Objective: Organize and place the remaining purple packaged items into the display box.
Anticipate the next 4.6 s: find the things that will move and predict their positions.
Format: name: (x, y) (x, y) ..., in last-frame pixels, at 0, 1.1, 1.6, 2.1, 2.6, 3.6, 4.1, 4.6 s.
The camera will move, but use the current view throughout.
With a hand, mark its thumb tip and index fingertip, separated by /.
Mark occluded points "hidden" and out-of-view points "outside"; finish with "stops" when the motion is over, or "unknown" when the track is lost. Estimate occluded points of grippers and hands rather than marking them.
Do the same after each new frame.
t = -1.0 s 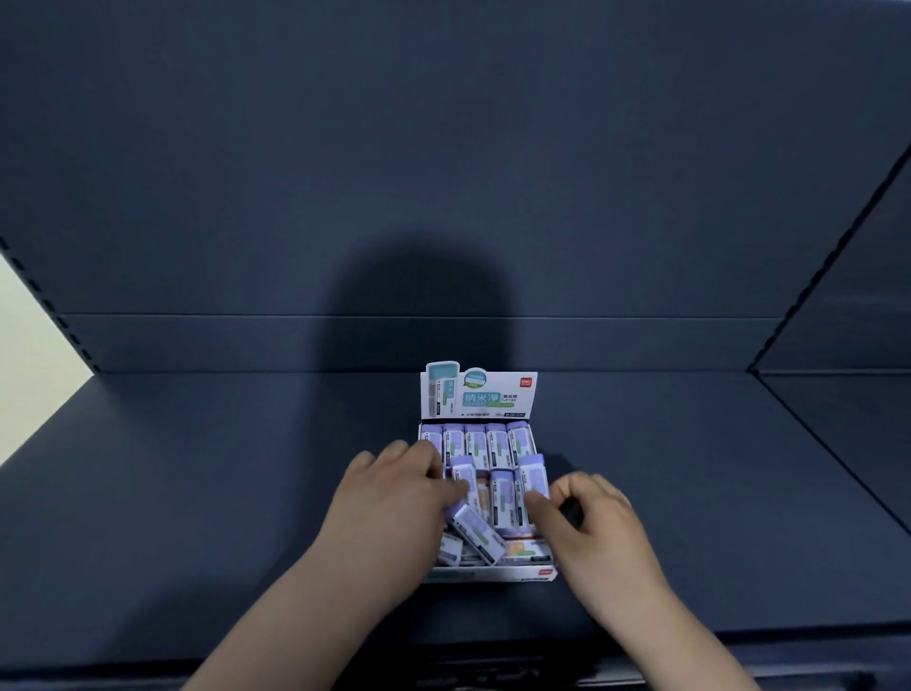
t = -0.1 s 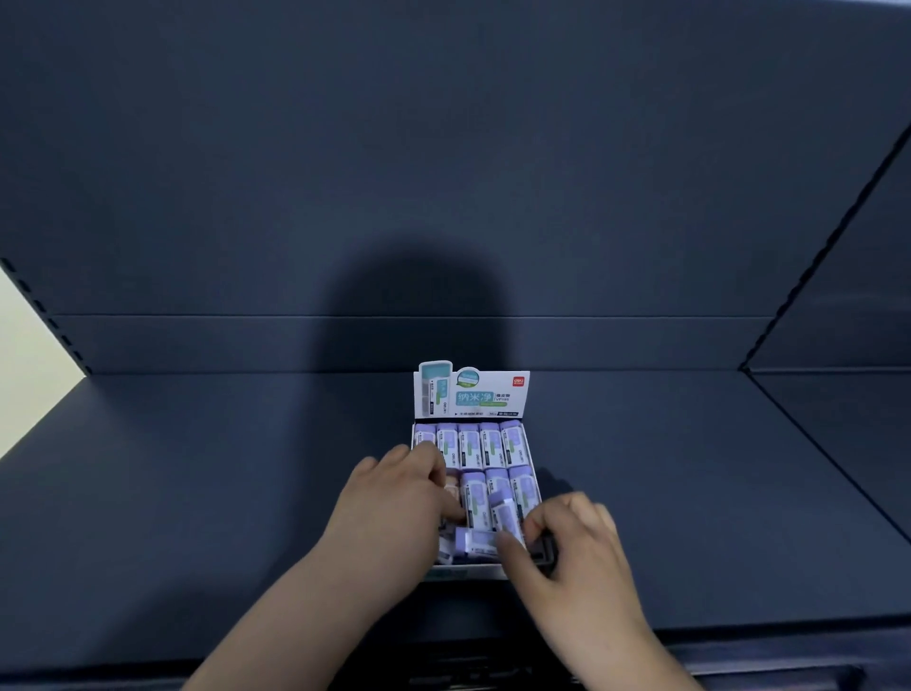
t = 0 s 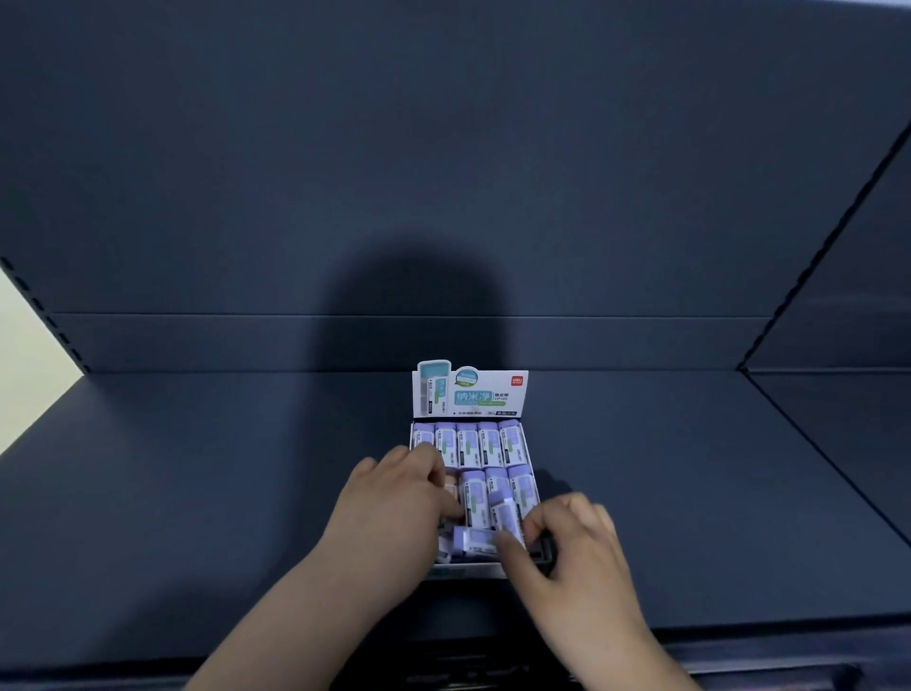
purple packaged eraser: (507, 521) (450, 492) (449, 501) stops
purple packaged eraser: (443, 547) (443, 547) (443, 547) (419, 545) (441, 541) (446, 547) stops
purple packaged eraser: (483, 541) (483, 541) (483, 541) (486, 545) (529, 533) (511, 542) stops
left hand: (431, 497)/(482, 476) (375, 574)/(419, 502) (402, 515)/(432, 495) (434, 544)/(436, 501) (458, 542)/(450, 497) (445, 533)/(442, 526) (450, 515)/(458, 467) (416, 453)/(425, 413)
right hand: (499, 542)/(524, 556) (452, 468)/(441, 438) (470, 523)/(479, 499) (473, 554)/(480, 531) (514, 548)/(518, 517) (499, 545)/(504, 525) (512, 510)/(503, 481) (524, 473)/(515, 433)

